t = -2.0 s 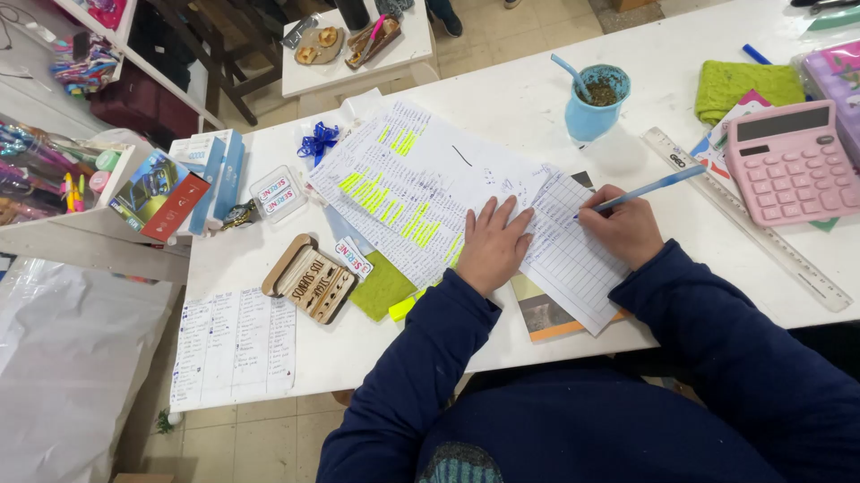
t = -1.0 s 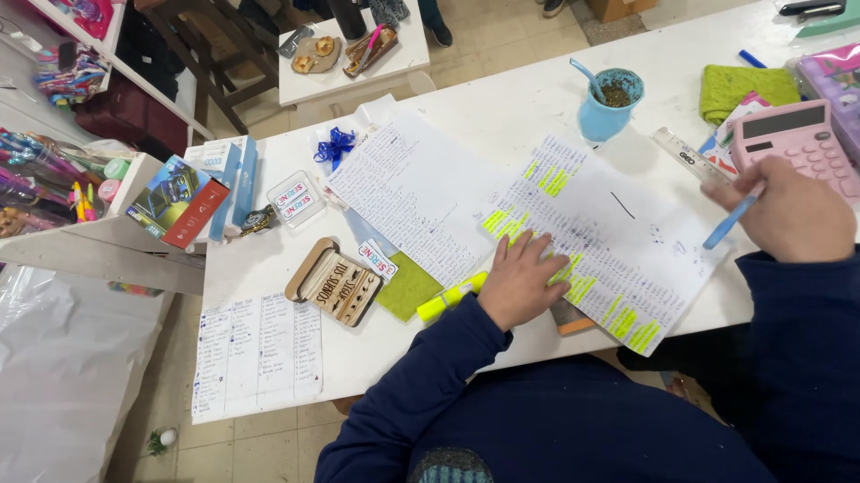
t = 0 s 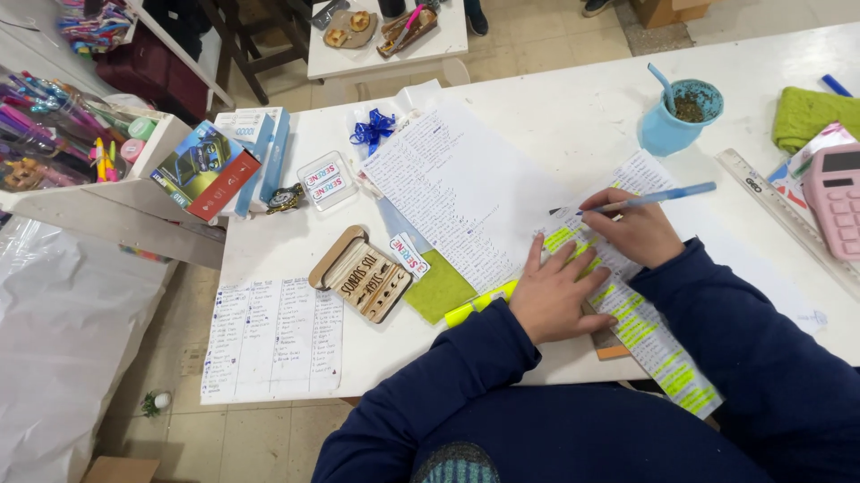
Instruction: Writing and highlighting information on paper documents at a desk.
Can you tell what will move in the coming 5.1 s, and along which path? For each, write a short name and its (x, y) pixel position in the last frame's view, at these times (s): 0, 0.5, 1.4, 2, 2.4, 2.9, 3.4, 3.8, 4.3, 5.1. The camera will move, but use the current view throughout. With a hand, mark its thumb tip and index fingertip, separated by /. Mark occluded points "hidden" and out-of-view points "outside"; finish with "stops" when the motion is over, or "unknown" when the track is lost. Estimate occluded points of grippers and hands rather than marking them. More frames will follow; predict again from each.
blue ballpoint pen: (648, 199) (655, 202) (656, 202) (674, 207) (676, 318) (688, 386) (816, 367) (833, 345) (817, 346) (772, 326)
paper sheet with yellow highlights: (638, 275) (649, 276) (653, 278) (660, 281) (655, 267) (692, 284) (785, 183) (684, 249) (707, 260) (697, 258)
white sheet with handwritten lists: (461, 192) (461, 192) (461, 192) (461, 192) (461, 192) (461, 192) (461, 192) (461, 192) (461, 192) (487, 195)
left hand: (609, 322)/(603, 269) (608, 313)/(605, 272) (609, 312)/(606, 274) (613, 313)/(611, 273) (570, 282)/(578, 253) (574, 259)/(583, 228) (601, 262)/(560, 199) (554, 243)/(551, 209) (558, 242)/(555, 210) (523, 273)/(482, 211)
right hand: (588, 219)/(586, 211) (595, 231)/(597, 228) (595, 231)/(599, 228) (605, 215)/(601, 211) (629, 296)/(634, 269) (674, 372)/(665, 323) (753, 294)/(769, 249) (781, 287)/(790, 259) (756, 287)/(791, 270) (744, 289)/(782, 282)

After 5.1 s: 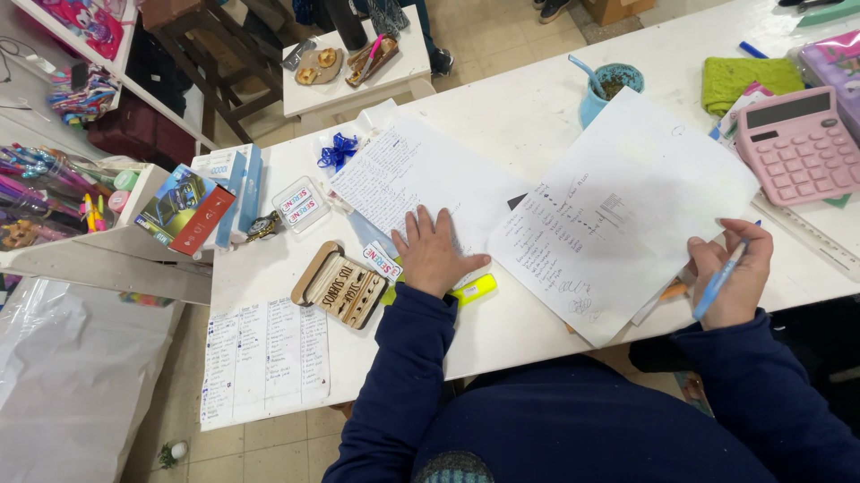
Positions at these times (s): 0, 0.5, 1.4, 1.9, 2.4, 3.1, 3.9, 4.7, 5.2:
blue ballpoint pen: (723, 272) (719, 272) (726, 262) (733, 262) (612, 293) (668, 319) (793, 285) (658, 215) (605, 232)
paper sheet with yellow highlights: (621, 217) (620, 216) (631, 219) (666, 178) stops
white sheet with handwritten lists: (423, 192) (423, 188) (404, 186) (483, 190) (514, 211) (630, 142) (592, 246) (576, 248) (575, 248)
left hand: (487, 262)/(442, 211) (483, 256)/(467, 222) (443, 225)/(448, 208) (506, 250)/(526, 234) (550, 278)/(576, 257) (536, 240)/(523, 214) (502, 227)/(507, 196) (542, 291)/(536, 235) (545, 291)/(536, 233)
right hand: (692, 243)/(725, 230) (690, 244)/(723, 229) (701, 258)/(745, 236) (703, 246)/(778, 216) (595, 265)/(589, 241) (610, 271)/(615, 240) (796, 234)/(775, 194) (599, 209)/(594, 203) (553, 260)/(559, 255)

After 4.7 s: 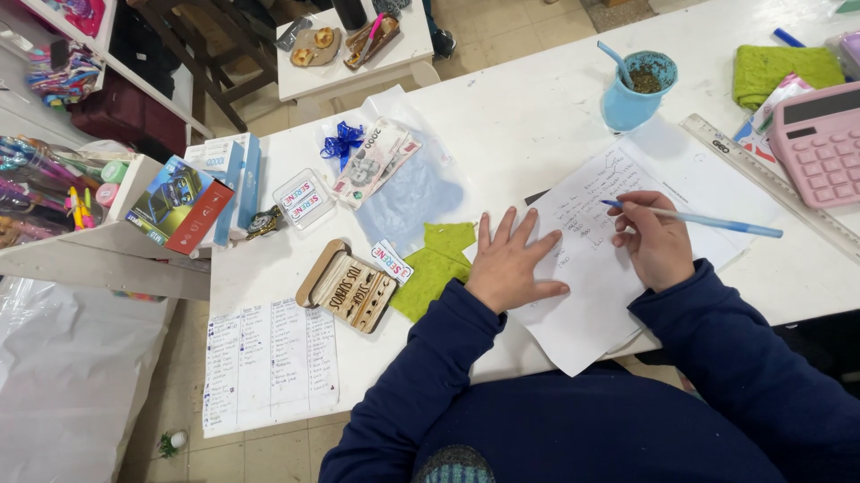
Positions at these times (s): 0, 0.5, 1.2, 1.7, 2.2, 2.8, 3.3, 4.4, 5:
blue ballpoint pen: (692, 217) (633, 233) (632, 233) (631, 235) (630, 234) (631, 234) (669, 219) (704, 200) (713, 210)
white sheet with handwritten lists: (605, 252) (603, 252) (605, 251) (604, 252) (605, 251) (605, 252) (607, 251) (584, 261) (584, 260)
left hand: (565, 295)/(558, 235) (568, 295)/(558, 234) (568, 294)/(559, 233) (568, 294)/(559, 233) (568, 294)/(559, 233) (568, 294)/(560, 232) (567, 294)/(559, 232) (561, 285)/(541, 222) (535, 250)/(522, 213)
right hand: (627, 209)/(621, 202) (576, 262)/(581, 257) (578, 262)/(581, 258) (579, 261)/(580, 257) (578, 262)/(580, 258) (579, 261)/(580, 258) (596, 233)/(597, 230) (653, 193)/(646, 193) (655, 196)/(667, 192)

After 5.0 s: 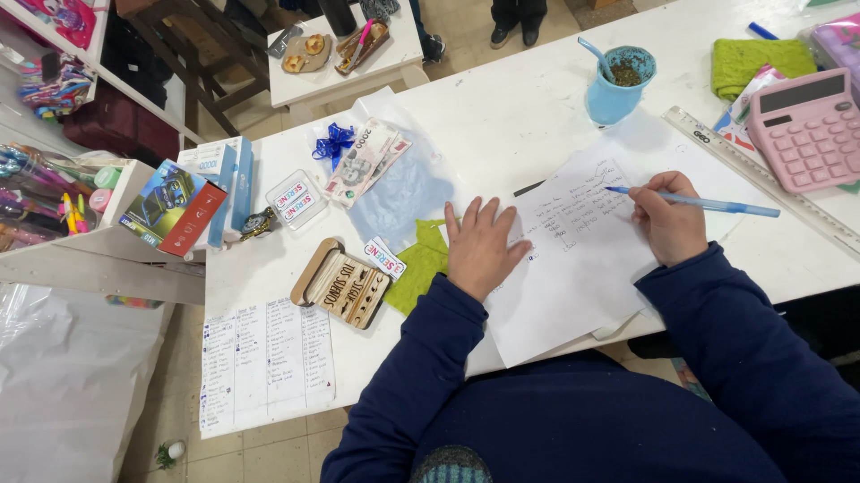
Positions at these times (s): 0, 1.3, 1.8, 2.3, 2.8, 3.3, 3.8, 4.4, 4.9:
left hand: (523, 244)/(509, 208) (520, 242)/(509, 208) (522, 242)/(511, 210) (531, 254)/(518, 214) (508, 238)/(506, 205) (476, 222)/(477, 202) (485, 225)/(479, 208) (483, 223)/(485, 202) (480, 216)/(488, 202)
right hand: (638, 189)/(649, 185) (632, 192)/(629, 190) (629, 194)/(628, 191) stops

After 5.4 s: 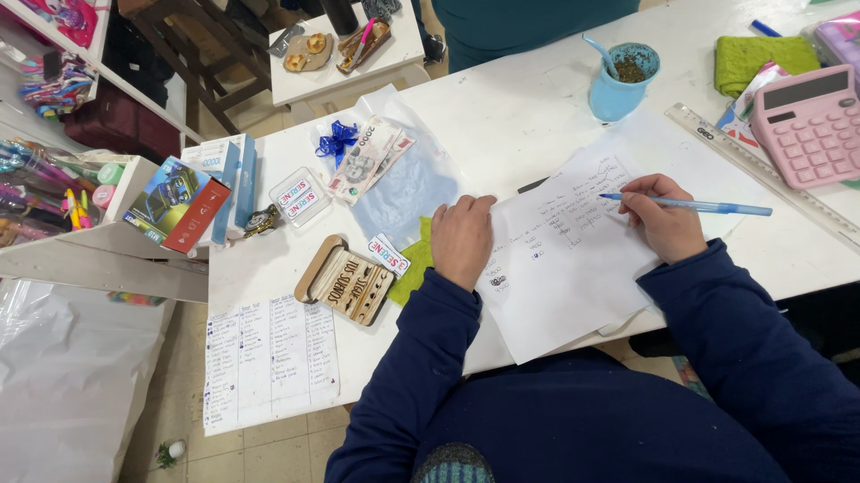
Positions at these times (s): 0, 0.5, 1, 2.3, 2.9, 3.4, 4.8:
blue ballpoint pen: (687, 204) (693, 205) (686, 208) (630, 239) (616, 250) (700, 225) (626, 244)
white sheet with handwritten lists: (576, 250) (577, 250) (576, 250) (623, 229) stops
left hand: (484, 214)/(491, 200) (484, 211)/(492, 200) (484, 210)/(491, 198) (519, 229)/(519, 207) (518, 229)/(521, 208) (516, 226)/(518, 207) (511, 223)/(516, 212)
right hand: (628, 196)/(625, 192) (637, 188)/(632, 181) (631, 192)/(626, 183) (572, 261)/(566, 252) (565, 273)/(566, 271) (633, 216)/(628, 211) (570, 256)/(574, 250)

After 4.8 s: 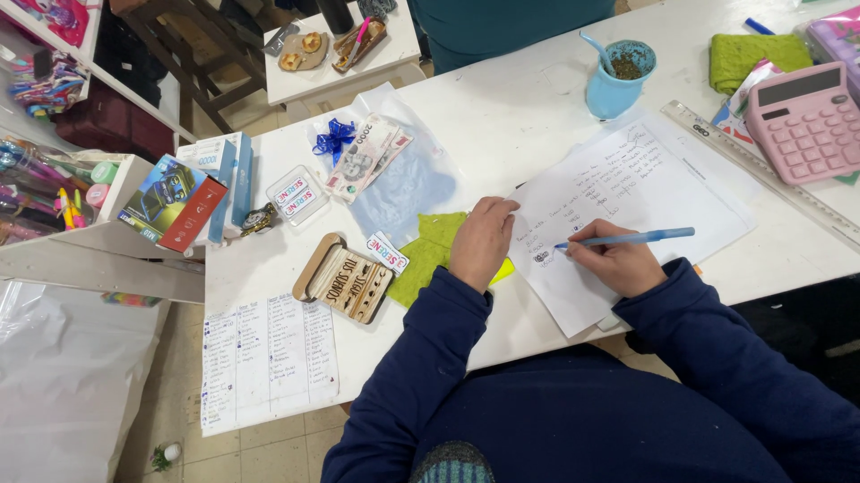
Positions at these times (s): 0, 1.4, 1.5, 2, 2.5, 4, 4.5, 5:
blue ballpoint pen: (625, 239) (635, 275) (630, 275) (643, 255) (653, 253) (692, 174) stops
white sheet with handwritten lists: (622, 223) (614, 224) (614, 222) (617, 217) (613, 216) (603, 218) stops
left hand: (510, 219)/(515, 208) (499, 197)/(511, 195) stops
right hand: (569, 252)/(573, 246) (607, 274)/(594, 262) (602, 279)/(588, 261) (618, 251)/(604, 238) (623, 244)/(616, 227) (631, 188)/(631, 182) stops

